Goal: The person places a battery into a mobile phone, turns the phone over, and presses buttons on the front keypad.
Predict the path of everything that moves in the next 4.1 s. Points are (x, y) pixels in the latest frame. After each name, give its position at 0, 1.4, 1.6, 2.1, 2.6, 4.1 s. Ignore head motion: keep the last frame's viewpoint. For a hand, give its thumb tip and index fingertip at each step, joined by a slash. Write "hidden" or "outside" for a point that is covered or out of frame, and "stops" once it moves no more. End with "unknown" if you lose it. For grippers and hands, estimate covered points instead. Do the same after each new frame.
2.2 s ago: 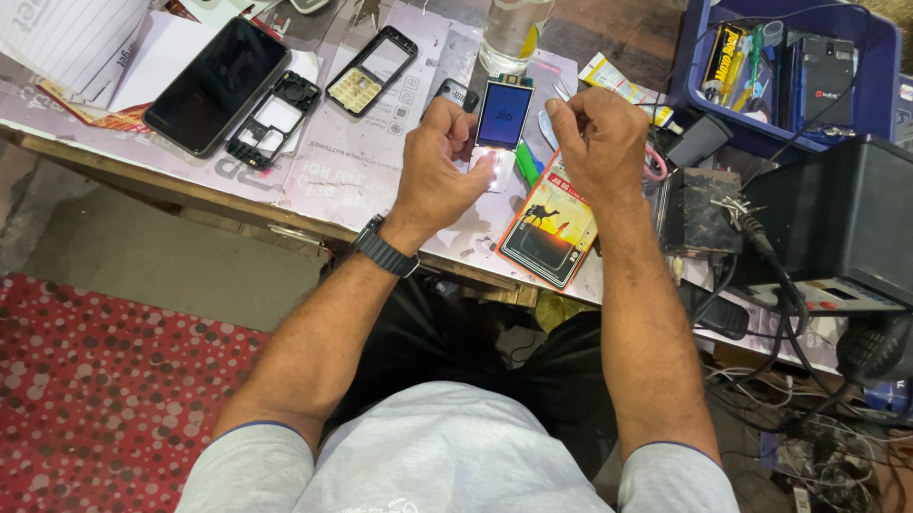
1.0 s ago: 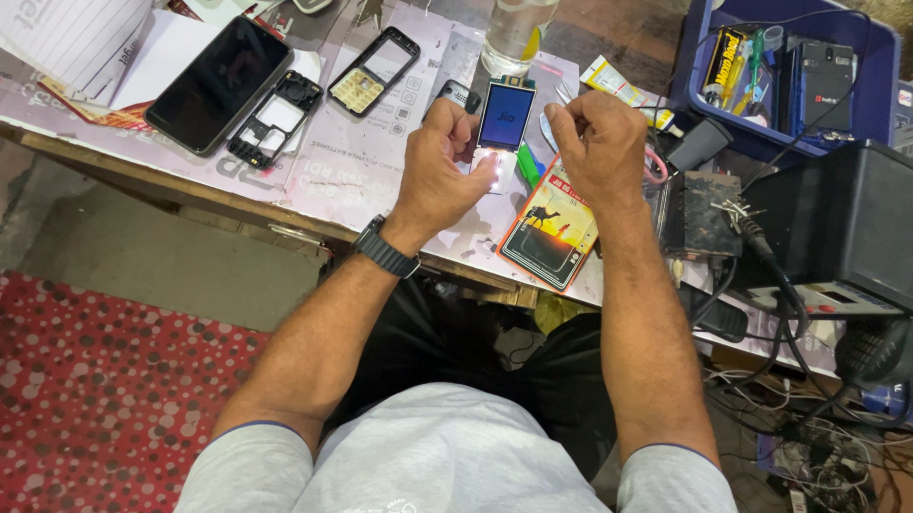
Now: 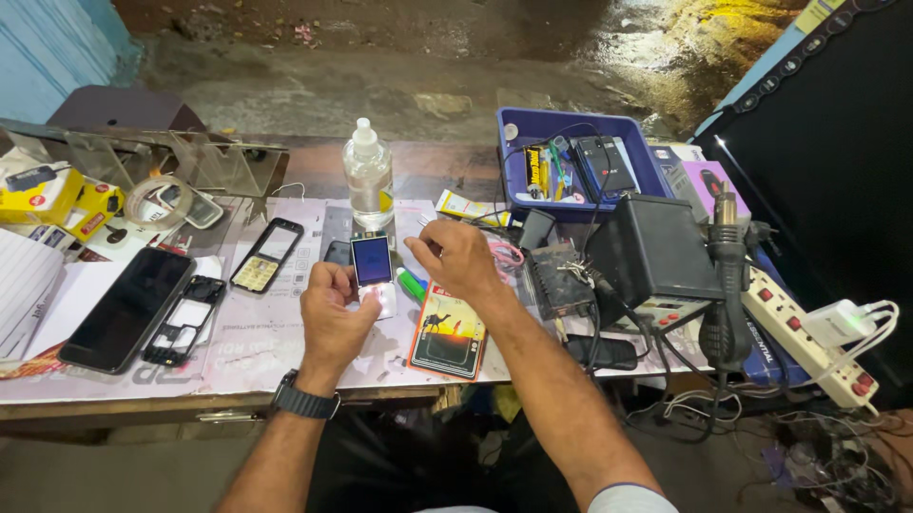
left hand: (380, 291)/(350, 284) (369, 289)/(340, 286) (369, 289)/(341, 286) (368, 288)/(339, 285) (367, 286)/(334, 284) (364, 288)/(332, 284)

